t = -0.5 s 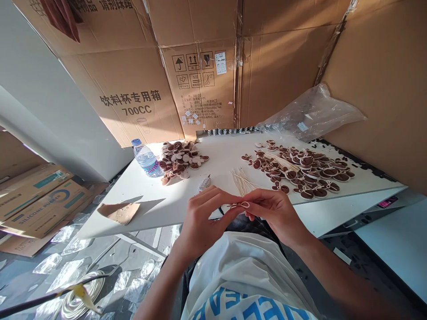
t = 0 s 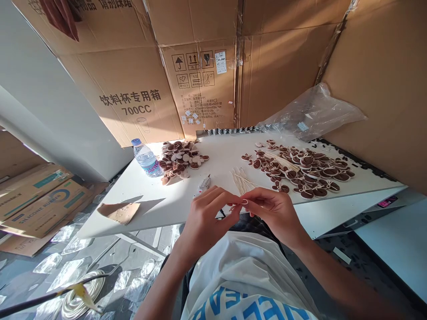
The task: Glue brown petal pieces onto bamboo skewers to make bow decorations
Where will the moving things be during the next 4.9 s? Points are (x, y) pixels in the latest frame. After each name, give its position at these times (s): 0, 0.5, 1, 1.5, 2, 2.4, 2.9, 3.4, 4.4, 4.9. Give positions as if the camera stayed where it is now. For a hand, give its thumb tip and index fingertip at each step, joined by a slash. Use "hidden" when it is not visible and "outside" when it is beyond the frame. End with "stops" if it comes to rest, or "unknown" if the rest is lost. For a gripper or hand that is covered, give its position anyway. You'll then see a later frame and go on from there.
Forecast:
right hand: (241, 202)/(239, 203) (242, 203)/(240, 204) (243, 199)/(241, 203) (243, 198)/(242, 202) (245, 196)/(244, 196) (249, 194)/(250, 196) (247, 201)/(244, 200) (245, 200)/(244, 199) (245, 203)/(244, 198) (241, 204)/(244, 202)

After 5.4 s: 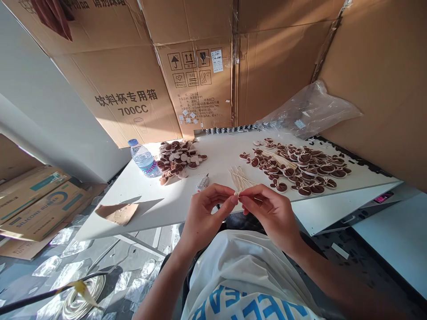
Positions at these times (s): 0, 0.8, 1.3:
right hand: (241, 197)/(241, 199) (243, 199)/(247, 192) (242, 203)/(242, 196)

